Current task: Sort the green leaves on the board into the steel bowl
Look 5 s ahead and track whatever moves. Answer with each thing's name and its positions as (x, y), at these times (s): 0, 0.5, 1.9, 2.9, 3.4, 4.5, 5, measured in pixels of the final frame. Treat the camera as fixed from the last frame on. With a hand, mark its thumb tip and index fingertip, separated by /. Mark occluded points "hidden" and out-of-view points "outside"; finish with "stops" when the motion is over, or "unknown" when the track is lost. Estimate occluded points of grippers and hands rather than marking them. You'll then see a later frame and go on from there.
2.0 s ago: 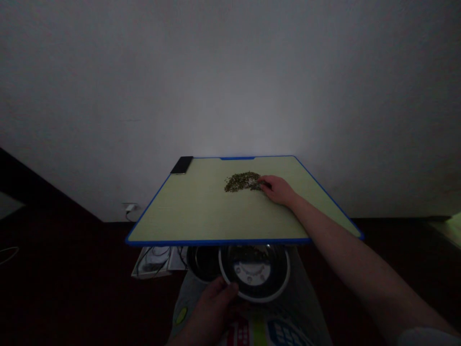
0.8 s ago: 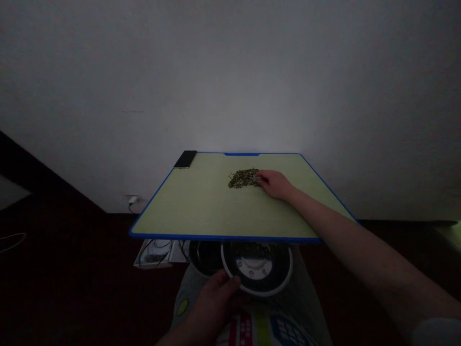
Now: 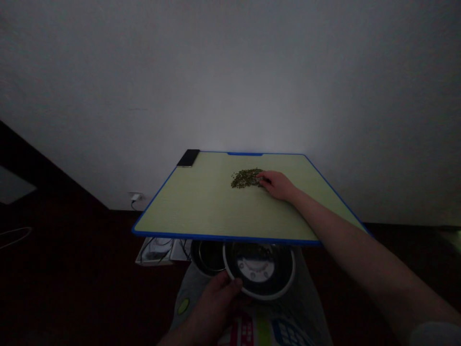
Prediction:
small clear plastic scraper: (257, 180) (258, 180) (251, 181) (252, 181) (248, 181) (265, 182) (281, 184)
right hand: (261, 181)/(256, 178) (261, 182)/(255, 178) (253, 183)/(246, 180) (254, 183)/(247, 180) (250, 183)/(243, 180) (269, 183)/(263, 180) (283, 184)/(278, 180)

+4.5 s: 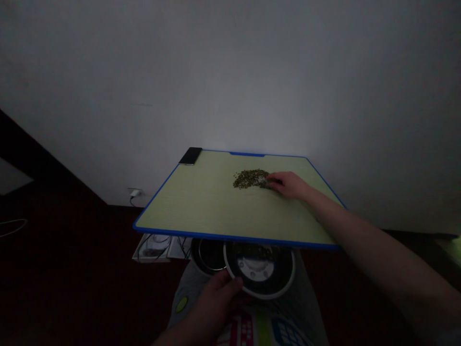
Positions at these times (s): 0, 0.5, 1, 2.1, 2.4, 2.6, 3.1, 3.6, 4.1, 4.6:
small clear plastic scraper: (266, 183) (282, 185) (288, 188) (288, 189) (288, 191) (289, 190) (288, 190) (284, 187) (291, 187) (287, 175)
right hand: (270, 184)/(264, 181) (284, 185)/(279, 181) (293, 189)/(287, 185) (294, 190)/(287, 187) (295, 192)/(288, 188) (295, 192)/(288, 188) (295, 191)/(288, 187) (290, 189)/(283, 185) (298, 188)/(292, 185) (290, 174)/(289, 170)

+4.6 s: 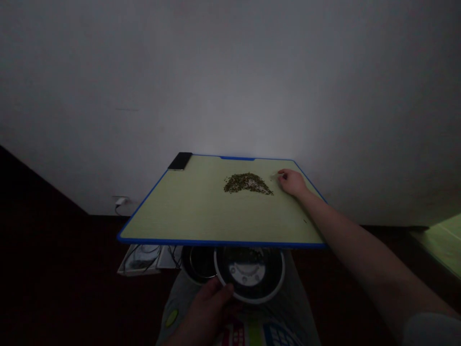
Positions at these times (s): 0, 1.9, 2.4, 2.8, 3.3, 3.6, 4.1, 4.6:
small clear plastic scraper: (276, 178) (250, 191) (244, 191) (241, 191) (238, 190) (235, 191) (232, 198) (236, 216)
steel bowl: (249, 271) (245, 267) (242, 266) (243, 265) (240, 264) stops
left hand: (236, 283)/(239, 279) (234, 281)/(238, 276) (232, 279)/(235, 276) (232, 281)/(235, 275) (229, 278)/(231, 273) stops
right hand: (279, 177)/(278, 173) (253, 193)/(254, 192) (247, 193)/(247, 190) (243, 192)/(243, 189) (241, 191)/(239, 188) (239, 192)/(234, 188) (238, 199)/(230, 195) (242, 217)/(235, 212)

